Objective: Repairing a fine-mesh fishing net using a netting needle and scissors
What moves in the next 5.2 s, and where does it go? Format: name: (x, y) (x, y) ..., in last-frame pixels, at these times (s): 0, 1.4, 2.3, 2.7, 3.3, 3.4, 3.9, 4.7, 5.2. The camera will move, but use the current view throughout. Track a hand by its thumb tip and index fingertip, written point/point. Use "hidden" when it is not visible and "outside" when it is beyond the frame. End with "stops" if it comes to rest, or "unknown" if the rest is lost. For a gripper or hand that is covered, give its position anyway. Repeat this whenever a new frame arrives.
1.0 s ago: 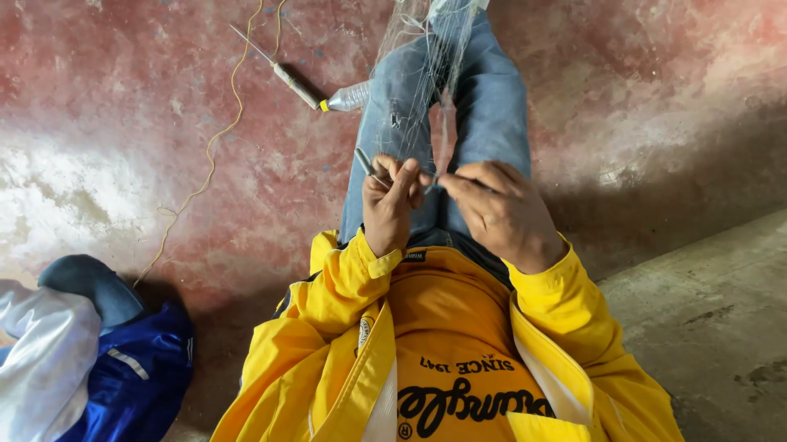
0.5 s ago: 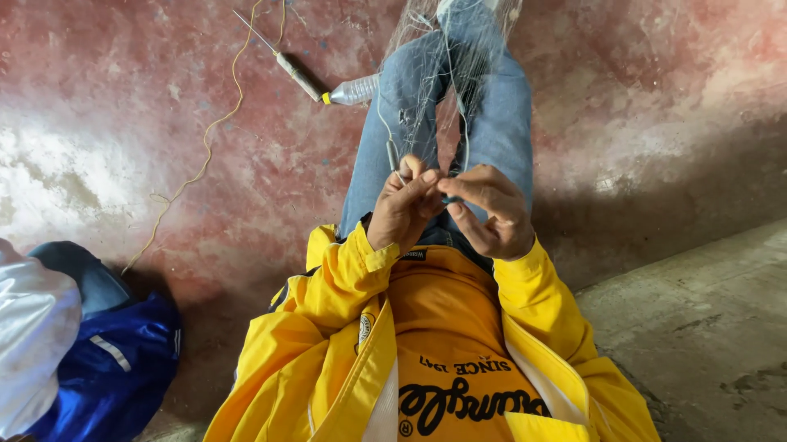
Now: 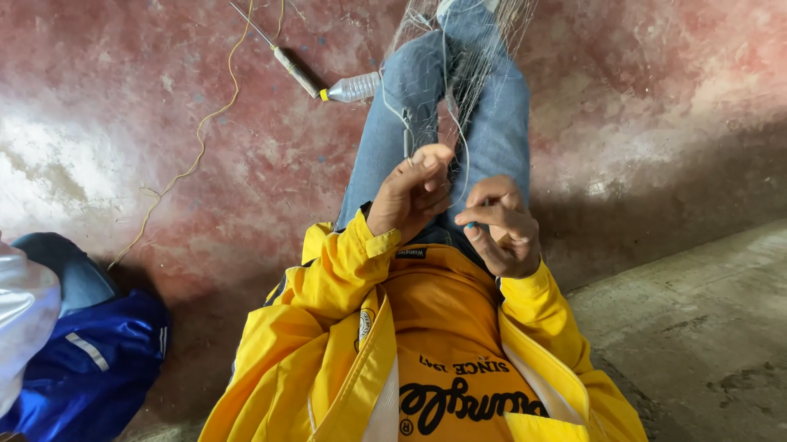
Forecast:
blue netting needle: (473, 226) (554, 169) (492, 250) (577, 200) (522, 238) (506, 248) (492, 269) (474, 268) (491, 266)
fine-mesh fishing net: (445, 81) (437, 63) (439, 62) (438, 63) (434, 63) (435, 63) (436, 68) stops
left hand: (432, 160)/(443, 153) (415, 131)/(417, 128) (433, 128)/(438, 127) (433, 132)/(438, 129) (427, 127)/(434, 126) (428, 127)/(435, 126) (423, 161)/(424, 139) (429, 152)/(432, 141) (422, 135)/(429, 132)
right hand: (473, 230)/(459, 221) (524, 158)/(540, 175) (466, 245)/(478, 247) (526, 191)/(554, 210) (488, 236)/(504, 245) (475, 250)/(490, 254) (464, 281)/(462, 273) (449, 283)/(447, 274) (458, 279)/(461, 272)

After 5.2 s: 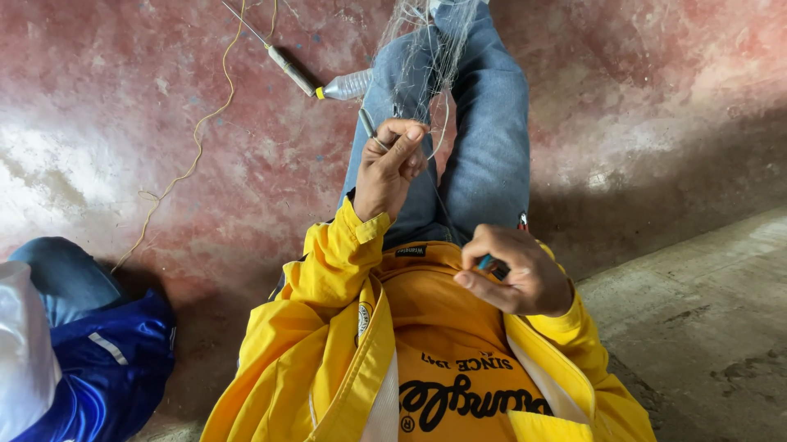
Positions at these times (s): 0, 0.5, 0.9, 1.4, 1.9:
blue netting needle: (489, 263) (551, 238) (572, 225) (494, 259) (471, 159)
left hand: (417, 131)/(424, 127) (424, 136)/(429, 132) (431, 140)/(436, 136) (450, 170)/(439, 140) (415, 140)/(434, 142)
right hand: (457, 276)/(459, 269) (517, 251)/(519, 249) (546, 236)/(547, 239) (480, 269)/(454, 246) (467, 157)/(464, 151)

